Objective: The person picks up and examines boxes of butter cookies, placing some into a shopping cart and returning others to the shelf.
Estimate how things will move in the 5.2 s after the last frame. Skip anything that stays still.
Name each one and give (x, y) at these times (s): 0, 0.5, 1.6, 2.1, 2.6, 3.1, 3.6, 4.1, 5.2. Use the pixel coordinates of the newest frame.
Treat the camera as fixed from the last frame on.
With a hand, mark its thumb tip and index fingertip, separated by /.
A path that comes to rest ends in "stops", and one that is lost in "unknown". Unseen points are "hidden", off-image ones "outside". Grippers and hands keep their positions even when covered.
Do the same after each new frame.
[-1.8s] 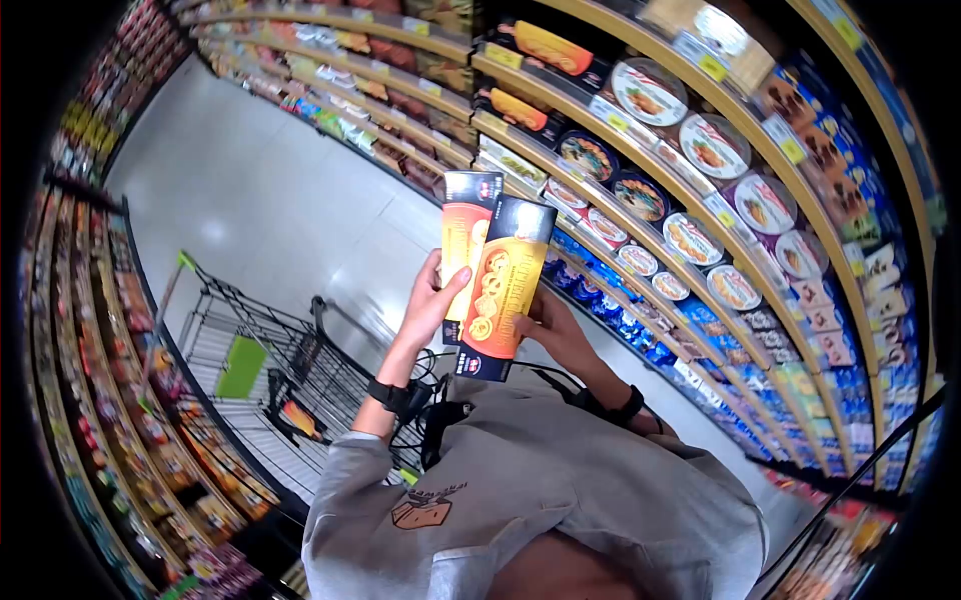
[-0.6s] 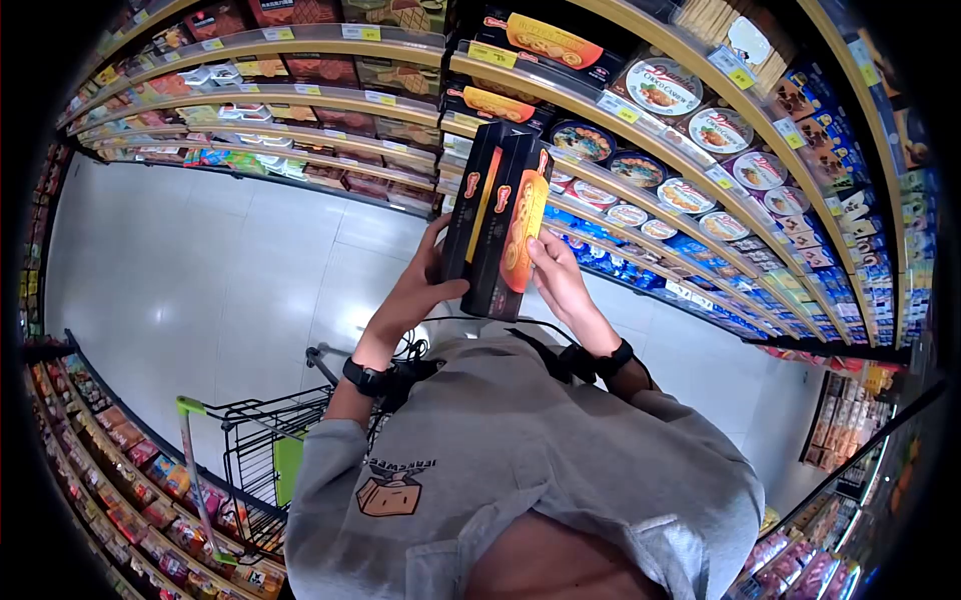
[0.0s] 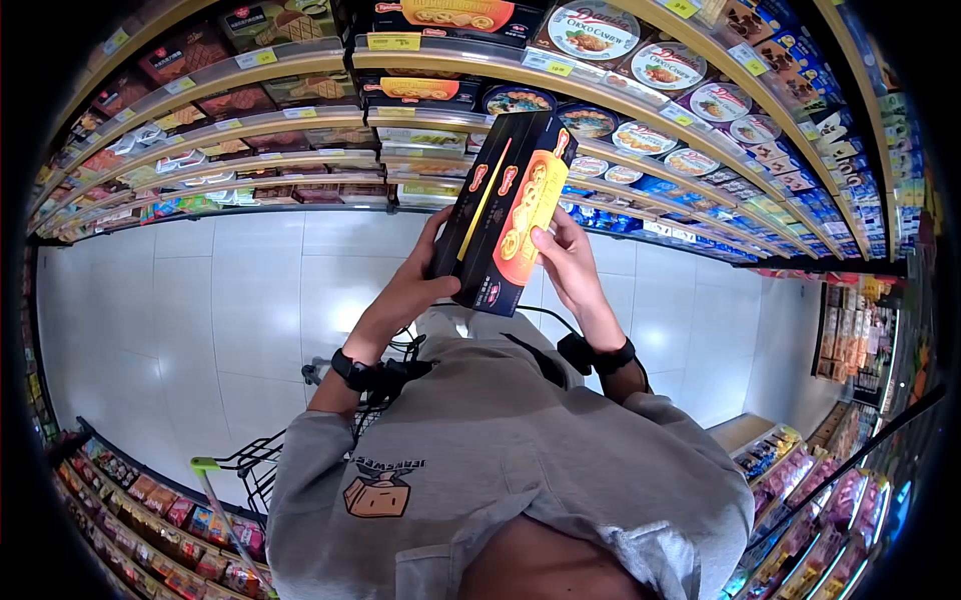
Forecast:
pair of black and orange butter cookie boxes: (508, 211) (579, 198) (377, 126) (396, 71) (413, 21) (427, 10) outside outside outside
left hand: (461, 281)/(453, 205) (559, 274)/(531, 195) (312, 163)/(285, 111) (334, 108)/(296, 69) (368, 58)/(304, 19) (396, 41)/(316, 15) outside outside outside
right hand: (535, 226)/(535, 191) (599, 215)/(590, 187) (504, 102)/(490, 93) (525, 46)/(504, 40) (503, 26)/(521, 12) (512, 9)/outside outside outside (503, 4)/(519, 8)

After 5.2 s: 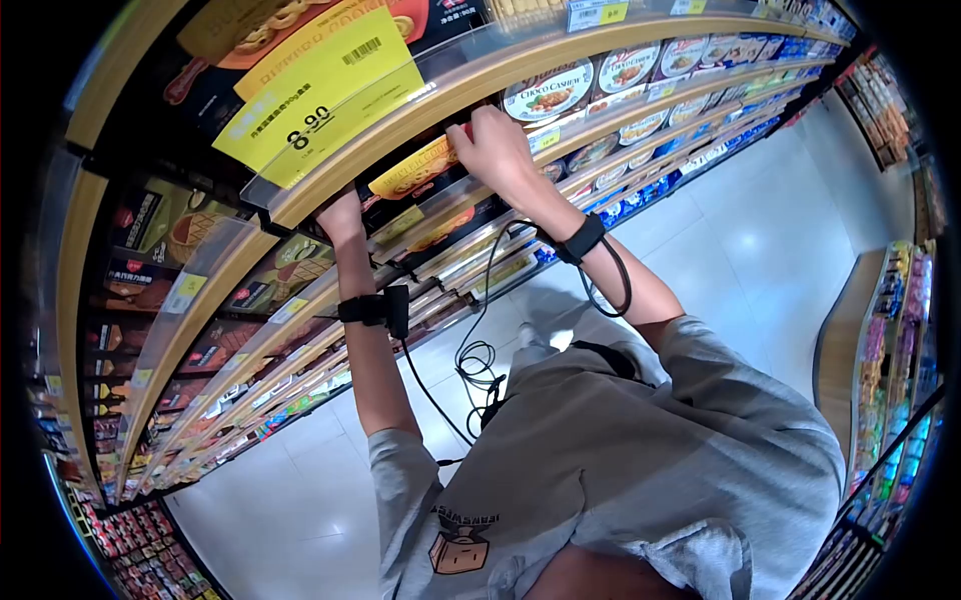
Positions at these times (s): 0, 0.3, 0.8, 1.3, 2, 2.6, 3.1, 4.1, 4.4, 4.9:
pair of black and orange butter cookie boxes: (402, 153) (405, 141) (411, 119) (395, 115) hidden hidden hidden hidden hidden hidden
left hand: (345, 154)/(321, 150) (349, 151)/(319, 146) (411, 133)/(377, 129) (397, 116)/(366, 108) (377, 93)/(368, 74) (348, 79)/(345, 61) (337, 95)/(337, 77) (411, 185)/(382, 164) (475, 357)/(447, 338) (580, 573)/(575, 569)
right hand: (459, 129)/(473, 118) (540, 204)/(538, 155) (708, 312)/(707, 288) (699, 313)/(697, 293) (658, 317)/(656, 297) (616, 335)/(618, 315) (621, 336)/(625, 317) (652, 329)/(649, 310) (669, 343)/(661, 334) (648, 389)/(641, 385)

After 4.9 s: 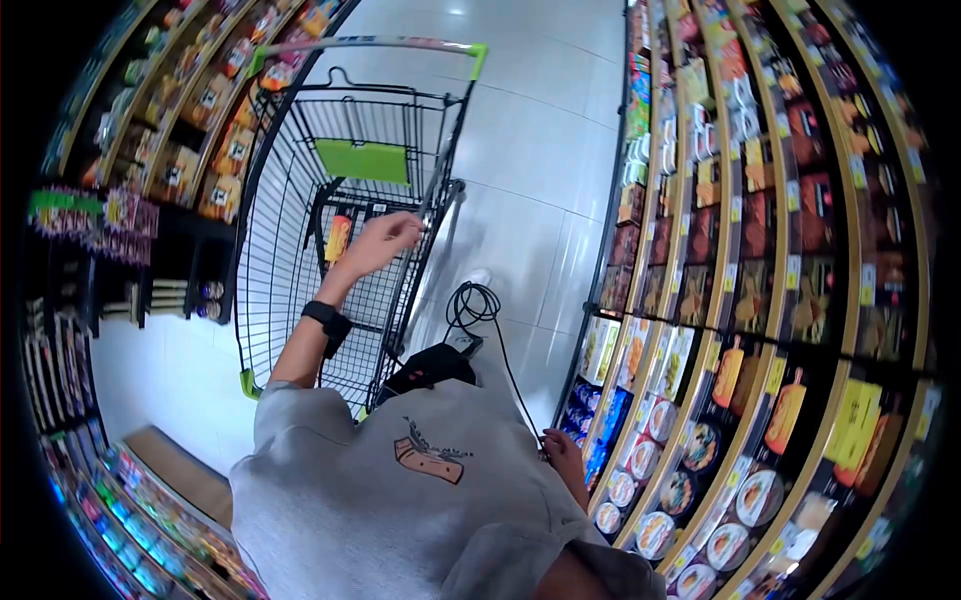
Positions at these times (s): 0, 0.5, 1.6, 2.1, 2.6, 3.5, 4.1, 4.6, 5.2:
pair of black and orange butter cookie boxes: (354, 231) (348, 223) (374, 205) (390, 198) (394, 200) (406, 168) (721, 465) (768, 459) (772, 441)
left hand: (414, 231)/(418, 227) (341, 247)/(322, 247) (380, 214)/(383, 215) (405, 206)/(399, 199) (402, 203)/(401, 205) (417, 157)/(415, 144) (716, 443)/(702, 454) (780, 375)/(776, 375) (789, 383)/(787, 385)
right hand: (546, 436)/(545, 429) (539, 355)/(537, 356) (538, 312)/(537, 312) (539, 309)/(538, 310) (534, 317)/(533, 317) (593, 440)/(593, 431) (657, 477)/(705, 485) (723, 488)/(734, 503) (745, 480)/(748, 480)

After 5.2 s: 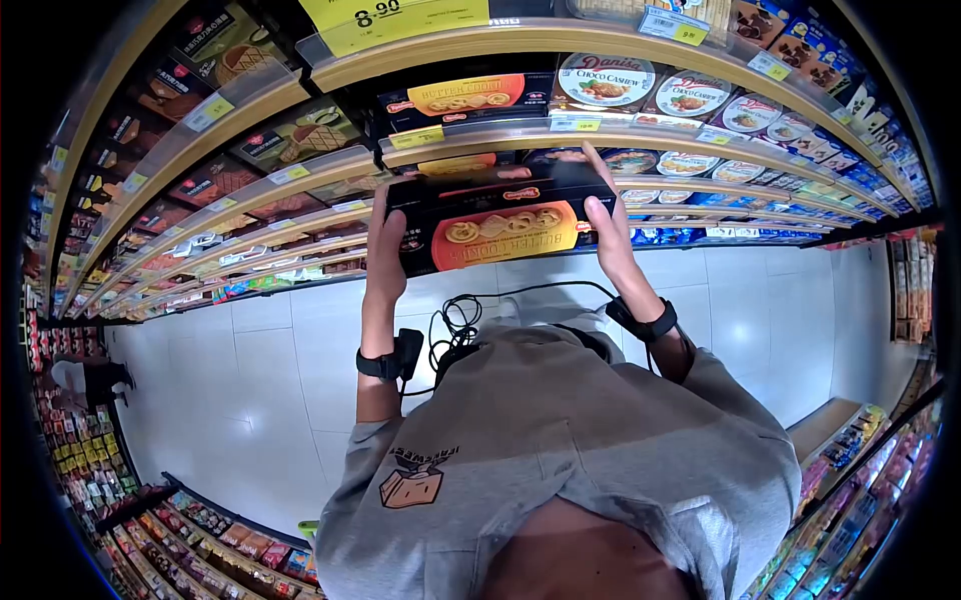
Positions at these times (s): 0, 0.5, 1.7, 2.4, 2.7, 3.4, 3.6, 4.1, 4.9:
pair of black and orange butter cookie boxes: (499, 219) (500, 223) (509, 218) (502, 254) (449, 203) (461, 144) (451, 116) (452, 97) (452, 72)
left hand: (400, 207)/(411, 175) (392, 215)/(414, 201) (472, 258)/(420, 178) (508, 275)/(500, 207) (432, 202)/(407, 166) (394, 174)/(364, 132) (384, 144)/(362, 115) (382, 108)/(375, 92) (389, 77)/(377, 62)
right hand: (584, 193)/(586, 146) (569, 178)/(564, 154) (596, 177)/(583, 151) (505, 271)/(498, 192) (513, 259)/(538, 169) (552, 167)/(570, 96) (538, 129)/(562, 69) (534, 92)/(553, 56) (528, 78)/(531, 85)

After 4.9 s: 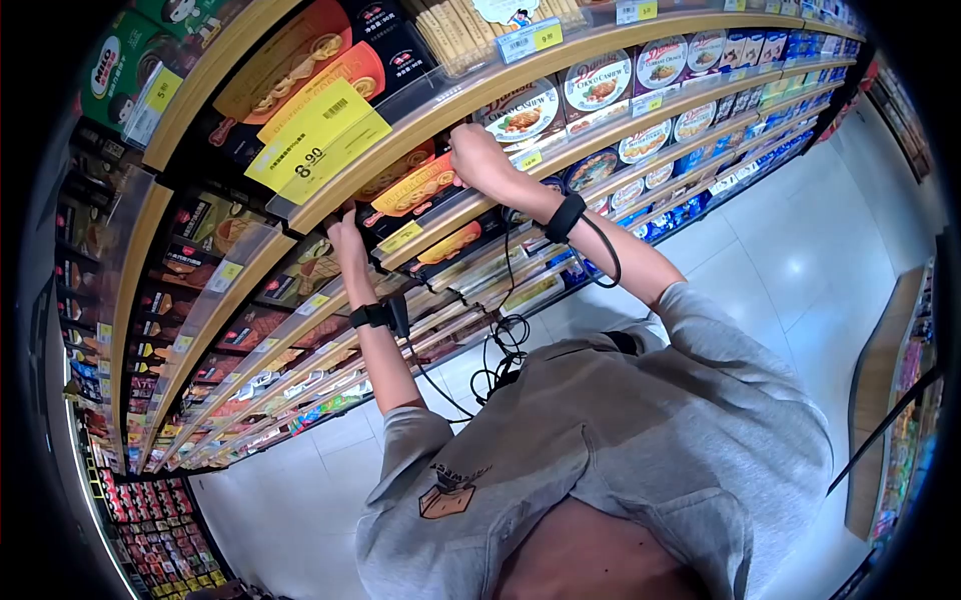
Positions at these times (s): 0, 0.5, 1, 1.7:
right hand: (453, 150)/(460, 154) (462, 134)/(472, 132) (460, 134)/(469, 120) (517, 179)/(531, 178)

